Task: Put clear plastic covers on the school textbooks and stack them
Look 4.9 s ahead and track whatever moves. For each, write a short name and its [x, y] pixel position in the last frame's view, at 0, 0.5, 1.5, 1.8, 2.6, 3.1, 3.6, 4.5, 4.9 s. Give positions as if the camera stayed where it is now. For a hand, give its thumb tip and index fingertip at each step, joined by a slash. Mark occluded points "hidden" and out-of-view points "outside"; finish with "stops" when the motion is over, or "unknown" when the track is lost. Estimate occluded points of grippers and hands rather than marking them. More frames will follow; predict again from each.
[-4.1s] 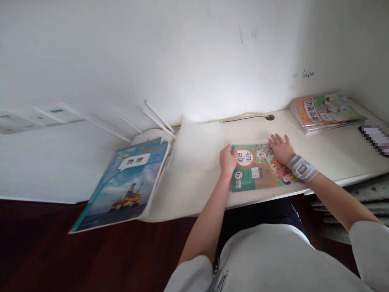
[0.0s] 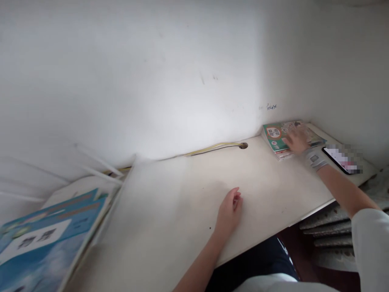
clear plastic book cover: [140, 223] [140, 223] [144, 222] [195, 151] [207, 211] [216, 206] stops
blue physics textbook with oil rig: [40, 260] [40, 260] [40, 260] [40, 260] [40, 260] [27, 287] [113, 247] [202, 205] [208, 204]
left hand: [239, 199]/[239, 190] [242, 202]/[243, 192] [182, 196]/[192, 198] [185, 223]/[208, 200] [150, 241]/[143, 225] outside/[63, 271] unknown

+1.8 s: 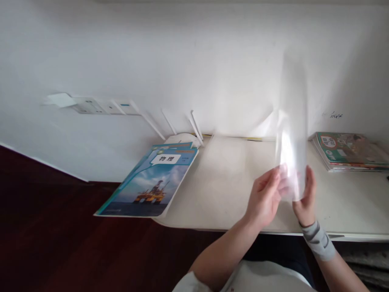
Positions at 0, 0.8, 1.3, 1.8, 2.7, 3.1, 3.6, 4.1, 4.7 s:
clear plastic book cover: [292, 130] [264, 182] [272, 181] stops
blue physics textbook with oil rig: [152, 181] [152, 181] [158, 181] [193, 180] [248, 179] [249, 182] [251, 181] [264, 181] [260, 183]
left hand: [278, 173]/[288, 167] [222, 185]/[218, 173] [177, 188]/[178, 179] unknown
right hand: [289, 189]/[309, 171] [288, 222]/[289, 207] [289, 219]/[289, 200] [291, 218]/[291, 201] [290, 214]/[289, 201] [290, 215]/[290, 202] [290, 215]/[291, 202] [297, 207]/[298, 195] [309, 201]/[306, 191]

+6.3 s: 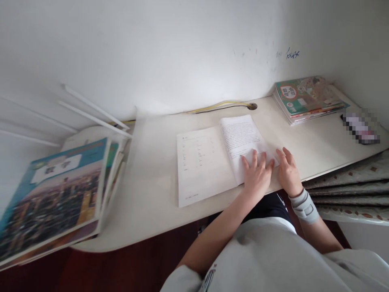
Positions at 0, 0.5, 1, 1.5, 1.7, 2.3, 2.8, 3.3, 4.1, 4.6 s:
blue physics textbook with oil rig: [226, 158] [227, 159] [226, 159] [227, 160] [229, 160] [229, 161] [229, 162] [227, 162] [230, 160] [234, 159]
left hand: [269, 169]/[273, 161] [267, 169]/[271, 161] [267, 172]/[272, 166] [268, 175]/[272, 169] [269, 176]/[274, 170] [267, 178]/[273, 170] [270, 181]/[275, 173] [257, 180]/[264, 167] [260, 175]/[267, 167] [257, 175]/[264, 163]
right hand: [281, 163]/[276, 150] [280, 153]/[279, 157] [281, 153]/[280, 154] [278, 156]/[277, 150] [269, 152]/[268, 143] [259, 132]/[258, 131] [252, 123]/[251, 123] [273, 147]/[276, 134] [272, 161]/[277, 146] [272, 162]/[277, 146]

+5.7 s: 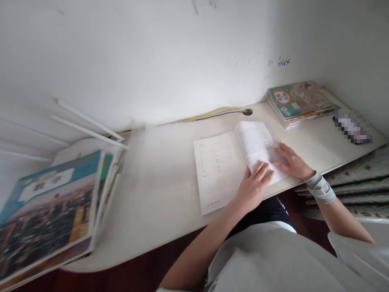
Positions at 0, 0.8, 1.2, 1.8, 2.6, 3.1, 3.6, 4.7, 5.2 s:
blue physics textbook with oil rig: [243, 164] [245, 164] [246, 163] [242, 164] [250, 156] [256, 152] [255, 151] [263, 149] [258, 148]
left hand: [260, 184]/[273, 172] [210, 171]/[203, 158] [192, 176]/[189, 171] [204, 172]/[201, 162] [235, 156]/[229, 147] [244, 173]/[246, 163] [250, 185]/[244, 167] [250, 187]/[244, 168] [263, 189]/[248, 165]
right hand: [275, 163]/[275, 149] [265, 175]/[262, 158] [250, 185]/[247, 168] [246, 187]/[245, 168] [251, 194]/[254, 163] [272, 176]/[263, 157] [267, 172]/[261, 152] [274, 174]/[275, 151] [272, 174]/[274, 150]

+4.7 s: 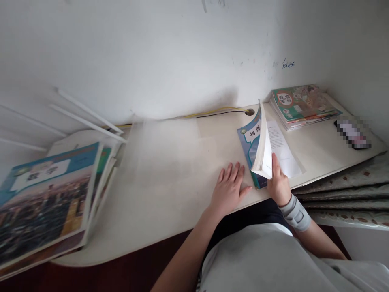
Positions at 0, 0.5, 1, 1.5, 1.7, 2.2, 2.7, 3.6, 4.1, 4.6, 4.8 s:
blue physics textbook with oil rig: [264, 150] [258, 149] [259, 149] [265, 152] [263, 154] [263, 155] [264, 154] [256, 154] [253, 157] [254, 157] [249, 159]
left hand: [248, 188]/[243, 169] [261, 191]/[248, 166] [258, 189]/[251, 169] [256, 189]/[252, 169] [252, 191]/[247, 169] [248, 192]/[243, 174] [249, 192]/[243, 173] [232, 186]/[221, 171] [214, 191]/[199, 176] [214, 192]/[197, 177] [212, 192]/[195, 177]
right hand: [273, 176]/[276, 153] [272, 175]/[274, 152] [270, 173]/[274, 153] [298, 164]/[304, 150] [282, 166]/[282, 155] [272, 169]/[271, 157] [286, 160]/[287, 154] [241, 186]/[235, 169] [236, 185]/[232, 174] [237, 182]/[233, 172] [232, 190]/[228, 179]

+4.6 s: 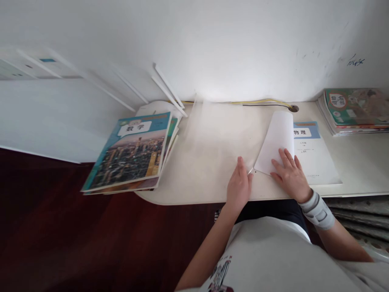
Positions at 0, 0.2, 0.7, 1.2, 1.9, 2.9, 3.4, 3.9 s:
blue physics textbook with oil rig: [294, 152] [289, 153] [285, 153] [288, 156] [289, 157] [286, 158] stops
left hand: [251, 175]/[241, 157] [250, 174]/[240, 157] [252, 174]/[246, 157] [260, 175]/[249, 158] [258, 176]/[250, 158] [269, 187]/[276, 175] [265, 187]/[272, 175] [259, 185]/[253, 167]
right hand: [273, 171]/[270, 162] [268, 177]/[265, 167] [265, 127]/[270, 112] [264, 133]/[265, 121] [264, 134]/[261, 126] [266, 137]/[271, 122] [264, 142]/[266, 125] [260, 144]/[264, 126]

